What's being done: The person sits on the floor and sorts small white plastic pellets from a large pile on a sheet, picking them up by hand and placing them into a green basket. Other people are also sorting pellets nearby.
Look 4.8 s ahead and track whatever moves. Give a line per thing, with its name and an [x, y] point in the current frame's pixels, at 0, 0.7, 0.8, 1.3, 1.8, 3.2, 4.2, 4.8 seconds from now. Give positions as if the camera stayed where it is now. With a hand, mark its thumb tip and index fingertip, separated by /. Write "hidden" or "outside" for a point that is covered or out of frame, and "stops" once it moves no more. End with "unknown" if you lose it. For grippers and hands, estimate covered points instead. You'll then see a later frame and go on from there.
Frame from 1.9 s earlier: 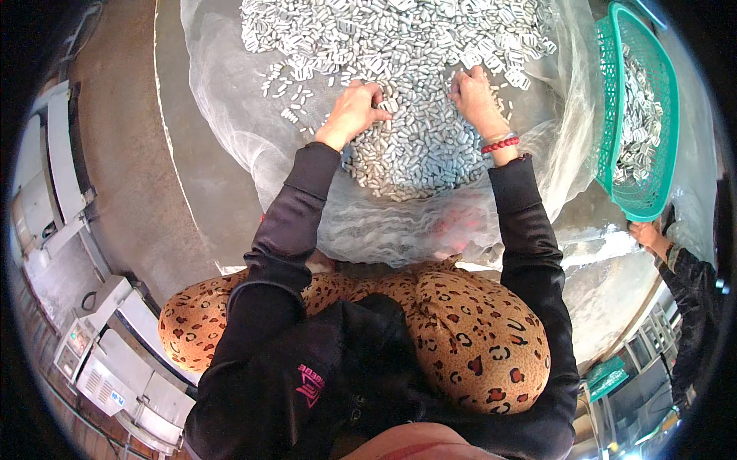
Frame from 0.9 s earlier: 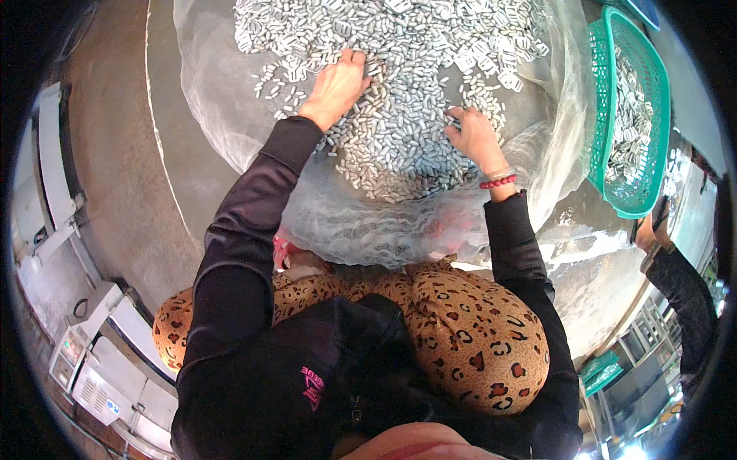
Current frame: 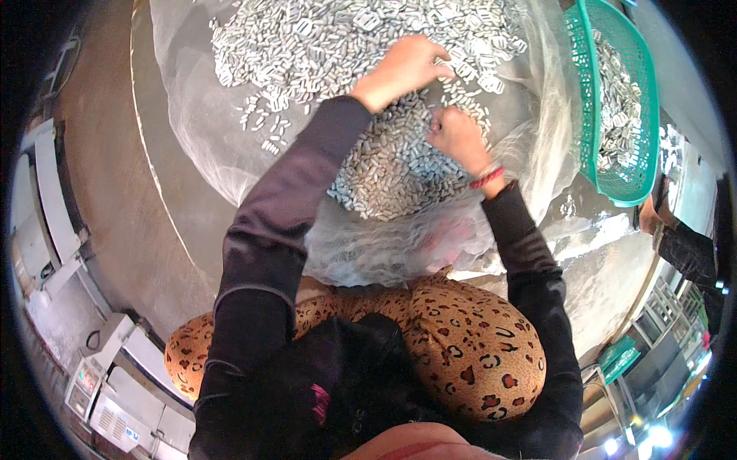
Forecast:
bunch of silver metal buckles: hidden [404, 88] [404, 79] [374, 85] [347, 95] [531, 119] hidden hidden
left hand: [450, 70]/[447, 53] [403, 80]/[413, 75] [399, 75]/[412, 74] [371, 62]/[400, 69] [343, 78]/[369, 67] [478, 92]/[483, 75] [401, 105]/[409, 87] [263, 83]/[260, 70]
right hand: [433, 133]/[437, 128] [499, 86]/[495, 94] [495, 92]/[494, 93] [455, 80]/[482, 74] [475, 96]/[466, 72] [525, 111]/[536, 90] [451, 102]/[458, 95] [427, 60]/[427, 42]

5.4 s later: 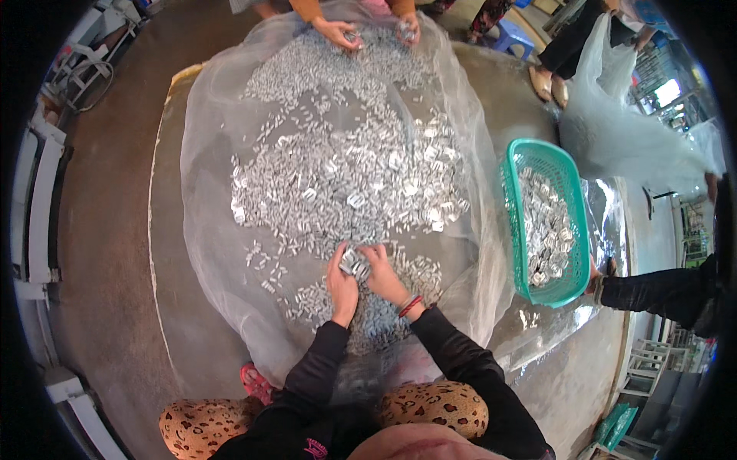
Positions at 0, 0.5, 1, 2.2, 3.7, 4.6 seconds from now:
bunch of silver metal buckles: [355, 264] [357, 272] [345, 273] [417, 278] hidden hidden
left hand: [349, 267]/[347, 244] [356, 267]/[370, 263] [339, 271]/[352, 267] [346, 296]/[349, 277] [328, 263]/[320, 253] [324, 275]/[317, 265]
right hand: [370, 270]/[361, 242] [409, 280]/[392, 259] [376, 318]/[382, 304] [416, 264]/[408, 260] [369, 280]/[365, 272] [372, 248]/[365, 232]

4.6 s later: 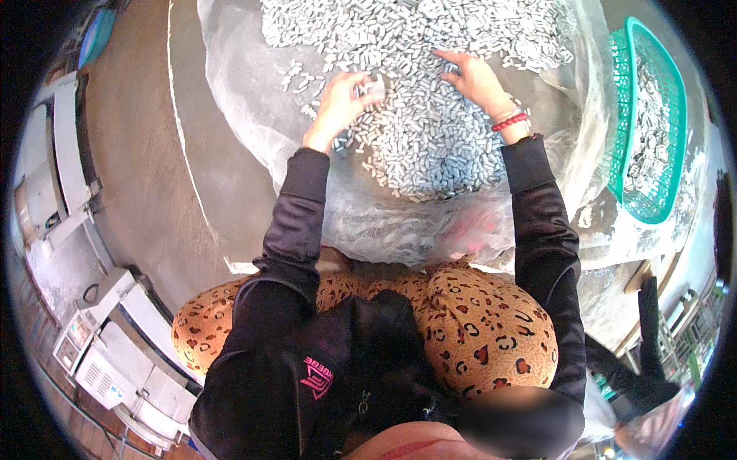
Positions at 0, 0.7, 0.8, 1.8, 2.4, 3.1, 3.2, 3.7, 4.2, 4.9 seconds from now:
bunch of silver metal buckles: [371, 89] [395, 70] [400, 56] hidden [374, 108] [385, 86] [387, 83] [394, 70] [384, 68] [366, 66]
few silver metal buckles: hidden [460, 101] [456, 97] hidden [464, 122] [436, 108] [432, 106] [454, 99] [478, 92] [470, 99]
left hand: [377, 101]/[369, 89] [404, 50]/[411, 45] [424, 52]/[425, 45] [378, 115]/[375, 91] [385, 114]/[398, 107] [361, 66]/[373, 51] [383, 66]/[383, 51] [401, 74]/[399, 66] [325, 61]/[311, 62] [375, 64]/[384, 51]
right hand: [443, 74]/[435, 52] [478, 81]/[468, 68] [473, 79]/[462, 68] [456, 48]/[454, 35] [460, 128]/[454, 112] [431, 98]/[431, 80] [427, 112]/[424, 97] [442, 67]/[443, 46] [468, 88]/[468, 81] [479, 88]/[473, 92]

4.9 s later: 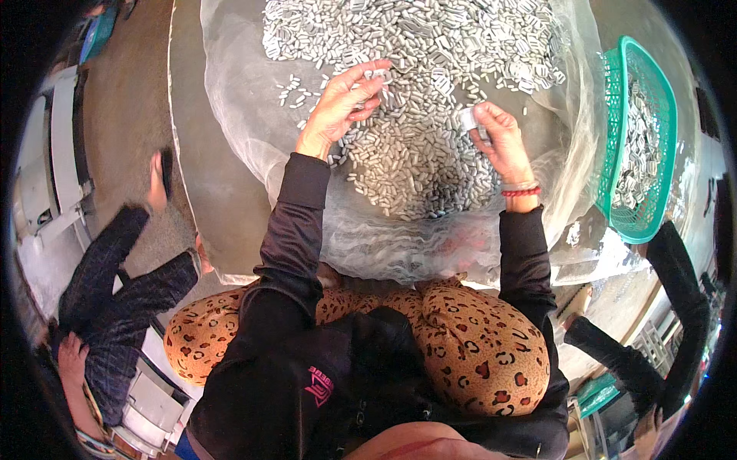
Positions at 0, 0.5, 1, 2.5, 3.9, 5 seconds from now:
bunch of silver metal buckles: [371, 83] [351, 77] [387, 100] hidden hidden [414, 101]
left hand: [380, 82]/[388, 68] [321, 46]/[346, 70] [400, 106]/[382, 98] [419, 117]/[409, 116] [443, 116]/[439, 108] [424, 83]/[424, 81]
right hand: [480, 110]/[474, 113] [449, 81]/[457, 70] [433, 112]/[445, 94] [416, 110]/[425, 112] [515, 131]/[508, 107] [505, 143]/[514, 140]

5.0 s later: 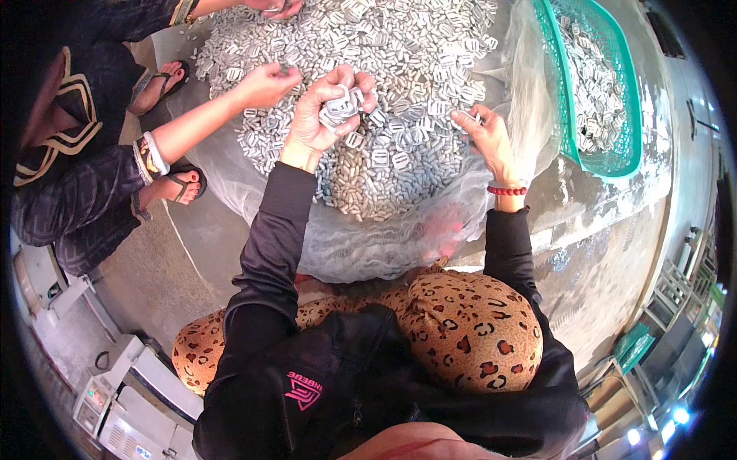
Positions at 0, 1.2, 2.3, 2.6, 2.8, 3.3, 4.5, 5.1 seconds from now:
bunch of silver metal buckles: [341, 107] [551, 76] hidden hidden hidden hidden hidden hidden
bunch of silver metal buckles: hidden hidden [364, 112] [371, 84] [326, 118] [367, 115] [379, 63] [370, 62]
left hand: [343, 89]/[346, 87] [373, 89]/[373, 73] [363, 120]/[365, 110] [352, 76]/[364, 78] [330, 80]/[343, 94] [371, 109]/[368, 100] [390, 41]/[396, 40] [375, 54]/[379, 57]
right hand: [452, 121]/[463, 116] [533, 70]/[536, 59] [398, 122]/[389, 115] [443, 112]/[434, 90] [434, 106]/[431, 90] [457, 103]/[446, 88] [471, 79]/[465, 67] [447, 88]/[446, 76]

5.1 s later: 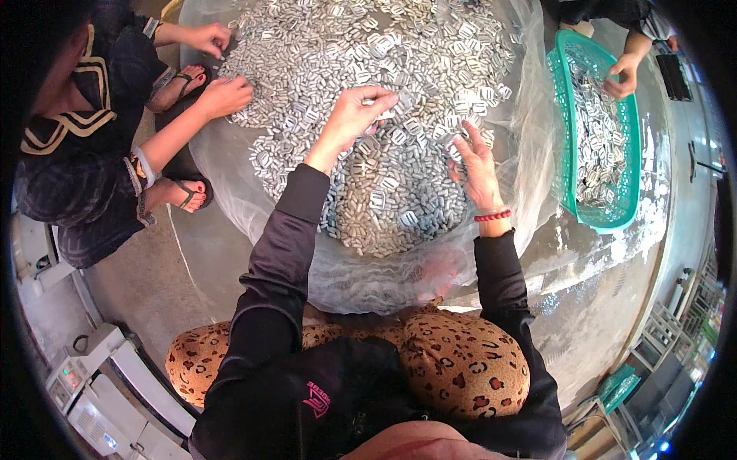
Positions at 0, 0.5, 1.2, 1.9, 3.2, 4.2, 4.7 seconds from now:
bunch of silver metal buckles: [389, 106] [472, 178] hidden hidden hidden hidden hidden
bunch of silver metal buckles: hidden hidden hidden hidden [330, 130] [327, 128] [384, 145]
left hand: [395, 99]/[398, 102] [473, 175]/[480, 163] [388, 150]/[391, 132] [363, 178]/[361, 161] [322, 115]/[349, 103] [331, 103]/[347, 104] [390, 152]/[378, 136]
right hand: [459, 138]/[458, 124] [422, 161]/[429, 133] [541, 126]/[536, 108] [400, 196]/[401, 172] [408, 170]/[415, 153] [414, 141]/[417, 134] [428, 165]/[437, 154]

